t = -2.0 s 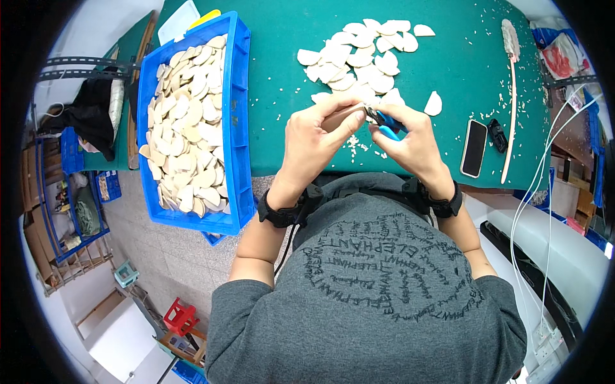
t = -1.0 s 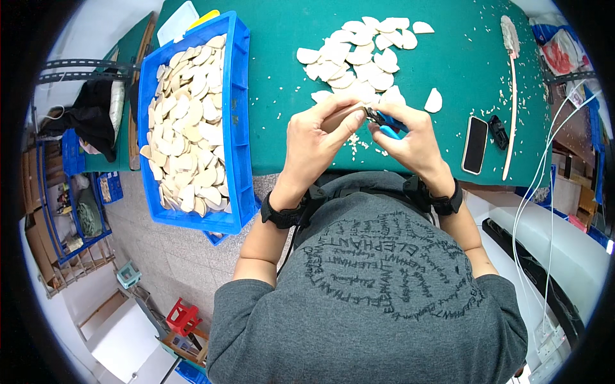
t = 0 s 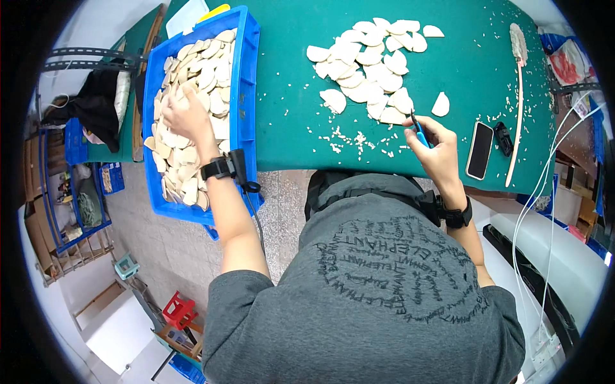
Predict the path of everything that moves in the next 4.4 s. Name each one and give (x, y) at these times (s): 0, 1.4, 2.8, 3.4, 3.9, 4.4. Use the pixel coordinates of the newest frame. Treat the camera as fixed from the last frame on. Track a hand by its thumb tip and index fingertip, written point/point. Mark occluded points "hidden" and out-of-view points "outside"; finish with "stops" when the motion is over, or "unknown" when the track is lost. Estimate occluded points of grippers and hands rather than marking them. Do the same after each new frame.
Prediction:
blue-handled cutting pliers: (419, 132) (394, 124) (432, 126) (458, 122) (435, 103) (422, 116)
cream half-moon piece: (333, 100) (353, 115) (277, 107) hidden hidden hidden
cream half-moon piece: (441, 105) (441, 105) (441, 105) (441, 105) (422, 105) (386, 104)
left hand: (197, 82)/(191, 84) (369, 117)/(370, 100) (272, 69)/(279, 92) (351, 76)/(345, 67) (411, 107)/(407, 100) (400, 103)/(401, 99)
right hand: (407, 133)/(406, 122) (384, 129)/(384, 111) (422, 126)/(420, 121) (448, 121)/(454, 119) (422, 107)/(427, 99) (412, 120)/(413, 103)

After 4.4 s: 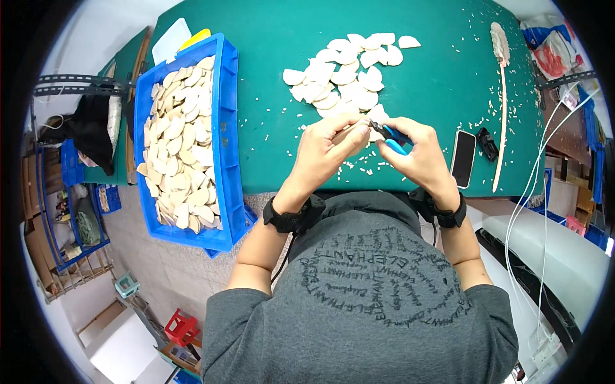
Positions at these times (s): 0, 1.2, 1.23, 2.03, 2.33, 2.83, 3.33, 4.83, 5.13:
blue-handled cutting pliers: (390, 137) (412, 128) (410, 127) (387, 121) (409, 131) (376, 154) (372, 151) (419, 141) (431, 153)
cream half-moon piece: (350, 132) (212, 140) (193, 138) hidden hidden hidden hidden hidden hidden
cream half-moon piece: hidden (376, 119) (376, 119) (376, 119) (340, 176) (331, 149) (322, 154) hidden hidden
left hand: (364, 128)/(367, 123) (205, 125)/(217, 133) (177, 128)/(192, 135) (356, 141)/(355, 122) (334, 177)/(349, 163) (337, 150)/(335, 133) (333, 151)/(329, 134) (198, 117)/(174, 122) (376, 117)/(379, 100)
right hand: (380, 142)/(380, 125) (398, 132)/(399, 126) (401, 131)/(403, 126) (372, 125)/(375, 115) (393, 135)/(397, 124) (362, 160)/(362, 152) (355, 158)/(356, 144) (404, 142)/(402, 138) (416, 153)/(416, 147)

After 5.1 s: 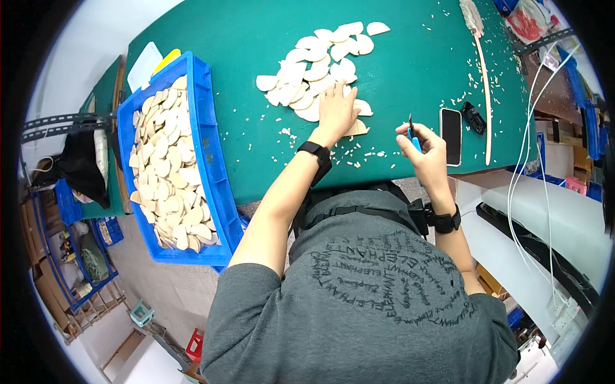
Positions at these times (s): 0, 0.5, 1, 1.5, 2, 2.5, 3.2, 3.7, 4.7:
blue-handled cutting pliers: (414, 136) (393, 136) (358, 136) (352, 141) (347, 141) (378, 122) (403, 136) (360, 137) (350, 136)
cream half-moon piece: (362, 108) (344, 116) (316, 139) (311, 141) (308, 145) (178, 145) hidden hidden hidden
cream half-moon piece: (357, 128) (357, 128) (357, 128) (357, 128) (357, 128) (357, 128) (346, 122) (318, 137) (292, 146)
left hand: (355, 109)/(355, 91) (352, 113)/(350, 114) (328, 132)/(324, 117) (322, 137)/(319, 121) (319, 139)/(315, 124) (179, 141)/(168, 136) (351, 129)/(343, 126) (325, 133)/(321, 116) (287, 140)/(283, 127)
right hand: (398, 138)/(398, 133) (380, 139)/(380, 133) (346, 144)/(342, 133) (340, 147)/(336, 137) (337, 148)/(333, 138) (363, 129)/(361, 127) (390, 139)/(389, 135) (348, 146)/(346, 137) (336, 144)/(335, 142)

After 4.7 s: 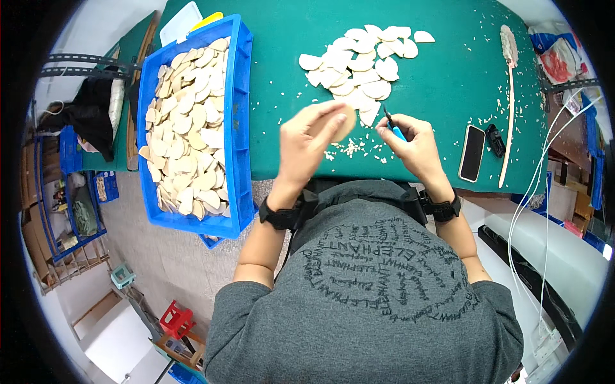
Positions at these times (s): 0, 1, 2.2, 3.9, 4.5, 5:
blue-handled cutting pliers: (394, 128) (431, 138) (395, 134) (427, 132) (408, 135) (398, 135)
cream half-moon piece: hidden (358, 92) (362, 125) hidden hidden hidden
cream half-moon piece: hidden hidden hidden (371, 109) (379, 126) (369, 127)
left hand: (336, 116)/(333, 102) (368, 104)/(365, 88) (367, 142)/(364, 111) (364, 113)/(372, 107) (384, 124)/(381, 115) (374, 125)/(371, 119)
right hand: (380, 132)/(378, 130) (419, 138)/(418, 135) (383, 138)/(381, 133) (414, 136)/(412, 132) (396, 140)/(394, 132) (388, 140)/(385, 133)

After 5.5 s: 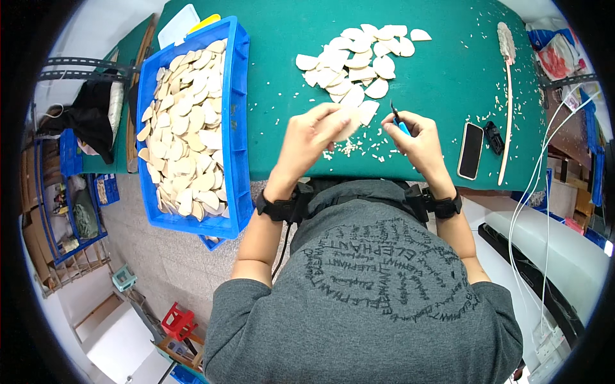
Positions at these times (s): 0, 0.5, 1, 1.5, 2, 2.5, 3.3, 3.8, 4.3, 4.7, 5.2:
blue-handled cutting pliers: (400, 124) (424, 134) (419, 135) (404, 127) (400, 130) (401, 124) (429, 135) (424, 131) (398, 130) (387, 122) (384, 124)
cream half-moon piece: (368, 112) (368, 112) (365, 112) (373, 119) (368, 121) (324, 108) hidden hidden hidden hidden hidden
cream half-moon piece: hidden hidden hidden (355, 95) (355, 95) (355, 95) (355, 95) (347, 93) (334, 102) (348, 109) (346, 111)
left hand: (338, 116)/(339, 109) (364, 107)/(354, 94) (376, 120)/(368, 113) (374, 121)/(369, 107) (367, 122)/(364, 109) (309, 105)/(304, 94) (356, 107)/(356, 87) (351, 109)/(355, 93) (325, 101)/(322, 95) (331, 109)/(326, 102) (330, 110)/(325, 106)
right hand: (387, 127)/(386, 126) (411, 136)/(409, 133) (409, 138)/(407, 135) (390, 133)/(387, 126) (388, 135)/(385, 130) (386, 130)/(384, 126) (417, 137)/(415, 132) (412, 134)/(411, 130) (386, 133)/(385, 129) (373, 127)/(370, 121) (368, 128)/(367, 121)

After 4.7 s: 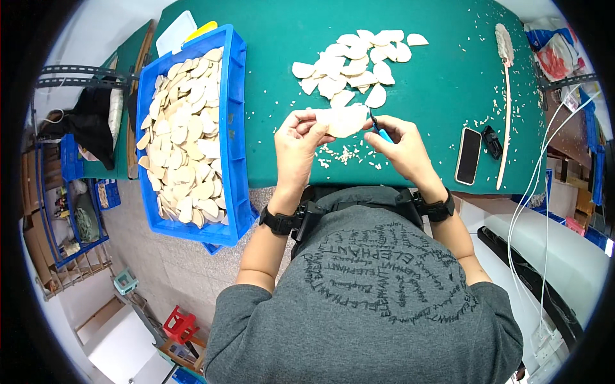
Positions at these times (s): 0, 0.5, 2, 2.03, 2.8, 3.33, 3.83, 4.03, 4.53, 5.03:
blue-handled cutting pliers: (381, 132) (378, 133) (408, 141) (406, 142) (386, 139) (382, 142) (383, 143) (382, 143) (405, 138) (419, 147)
cream half-moon piece: hidden hidden (358, 121) (359, 123) (350, 131) (349, 134) (350, 137) (349, 138) hidden hidden
cream half-moon piece: (342, 98) (342, 98) (342, 98) (342, 98) (342, 98) (342, 98) (342, 98) (342, 98) (342, 98) (331, 92)
left hand: (325, 120)/(320, 113) (324, 122)/(319, 117) (364, 121)/(360, 112) (366, 121)/(363, 113) (357, 128)/(354, 115) (357, 135)/(353, 119) (359, 139)/(356, 124) (358, 139)/(355, 124) (287, 92)/(276, 80) (336, 94)/(331, 89)
right hand: (367, 137)/(364, 131) (363, 138)/(362, 131) (397, 144)/(397, 139) (395, 144)/(396, 139) (374, 144)/(372, 135) (371, 145)/(368, 140) (370, 148)/(368, 141) (372, 149)/(369, 144) (392, 143)/(391, 139) (407, 150)/(405, 146)

